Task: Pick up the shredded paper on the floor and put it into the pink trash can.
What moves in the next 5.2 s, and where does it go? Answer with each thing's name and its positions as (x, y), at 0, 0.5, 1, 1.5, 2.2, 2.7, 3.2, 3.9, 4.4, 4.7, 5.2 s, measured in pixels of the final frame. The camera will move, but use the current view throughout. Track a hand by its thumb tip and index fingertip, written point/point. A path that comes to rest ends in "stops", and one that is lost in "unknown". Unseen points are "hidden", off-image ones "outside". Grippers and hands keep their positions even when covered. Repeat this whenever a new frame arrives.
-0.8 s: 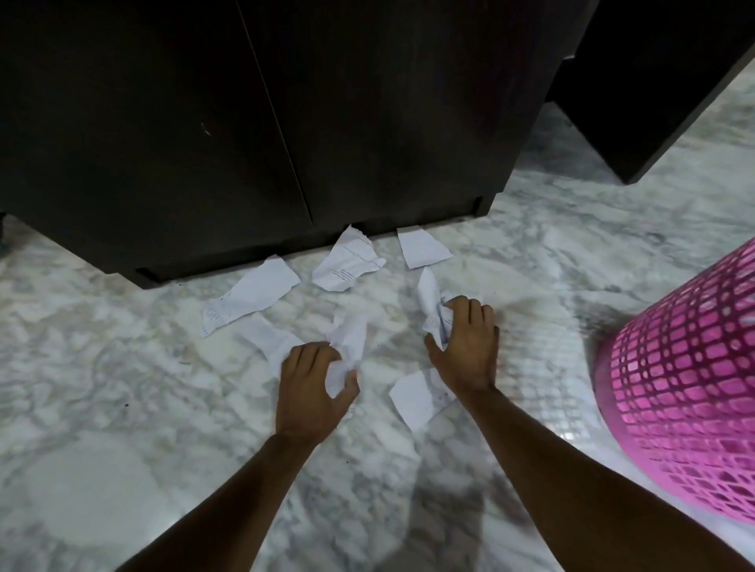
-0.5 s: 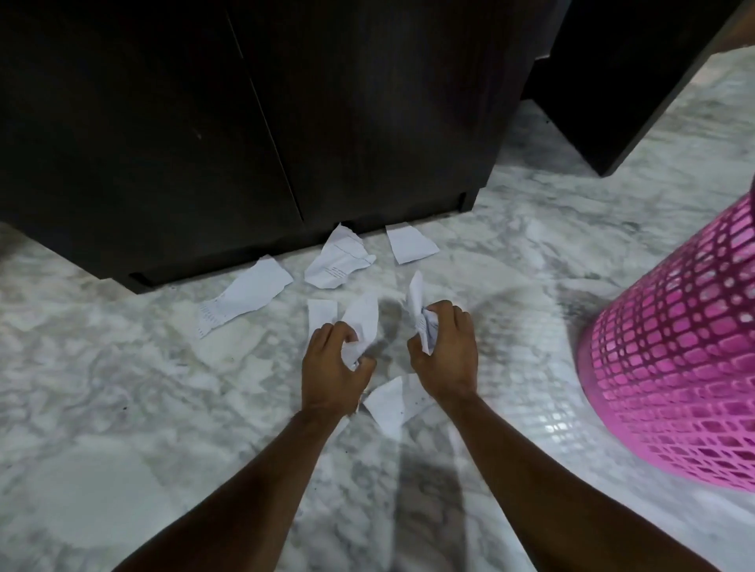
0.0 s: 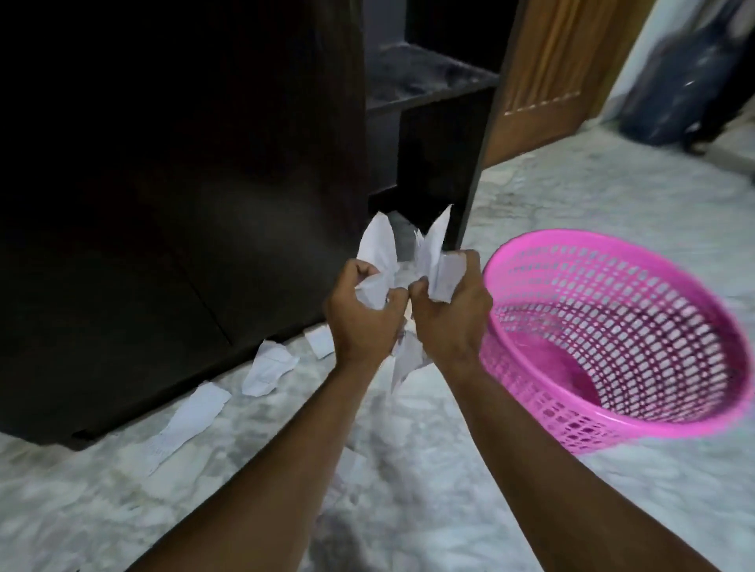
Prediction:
pink plastic trash basket: (608, 340) (608, 340) (608, 340) (608, 340) (608, 340) (608, 340) (608, 340) (608, 340) (608, 340) (608, 340) (595, 352)
bunch of white paper scraps: (377, 259) (596, 262) (547, 350) hidden hidden hidden hidden hidden hidden hidden hidden
bunch of white paper scraps: (436, 262) (656, 291) (602, 379) hidden hidden hidden hidden hidden hidden hidden hidden
long white paper strip: (185, 425) (185, 425) (185, 425) (185, 425) (207, 411) (239, 417) (270, 423) (261, 426) (538, 330) hidden hidden
crumpled white paper piece: (268, 368) (268, 368) (268, 368) (268, 368) (268, 368) (268, 368) (260, 367) (271, 339) (597, 209) (636, 281) hidden
small flat white paper piece: (320, 341) (320, 341) (320, 341) (320, 341) (320, 341) (320, 341) (317, 338) (310, 329) hidden hidden hidden
left hand: (403, 290)/(381, 284) (618, 269)/(593, 280) (562, 233)/(558, 225) (266, 378)/(264, 372) (246, 414)/(226, 403) (271, 382)/(225, 372) (255, 389)/(254, 387) (262, 359)/(259, 368) (553, 237)/(536, 253) (628, 318)/(580, 282) (546, 323)/(481, 304)
right hand: (423, 283)/(442, 270) (616, 290)/(662, 296) (624, 267)/(635, 274) (330, 395)/(334, 371) (338, 402)/(330, 397) (323, 355)/(325, 349) (321, 349)/(324, 340) (321, 348)/(309, 325) (630, 281)/(629, 251) (636, 318)/(629, 325) (735, 373)/(746, 402)

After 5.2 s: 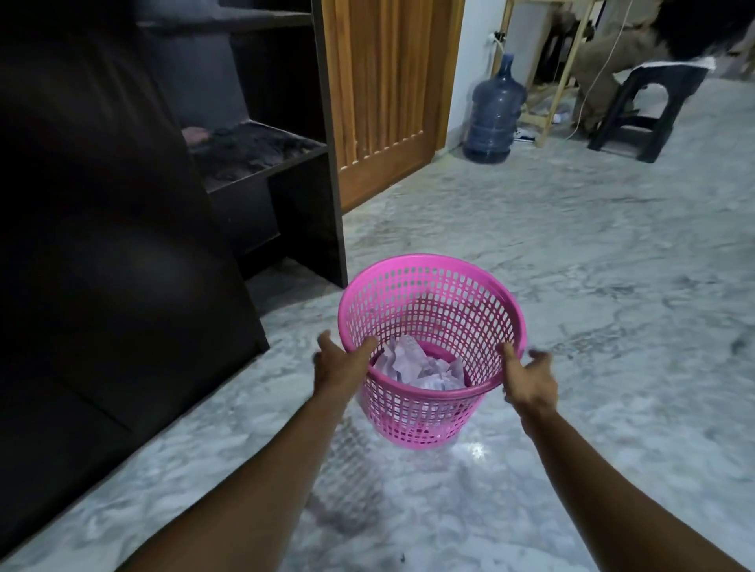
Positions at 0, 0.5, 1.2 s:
pink plastic trash basket: (429, 348) (356, 306) (324, 283)
left hand: (376, 339)/(336, 335) (307, 315)/(296, 315) (283, 275)/(269, 295)
right hand: (496, 341)/(517, 357) (406, 303)/(411, 306) (366, 264)/(373, 272)

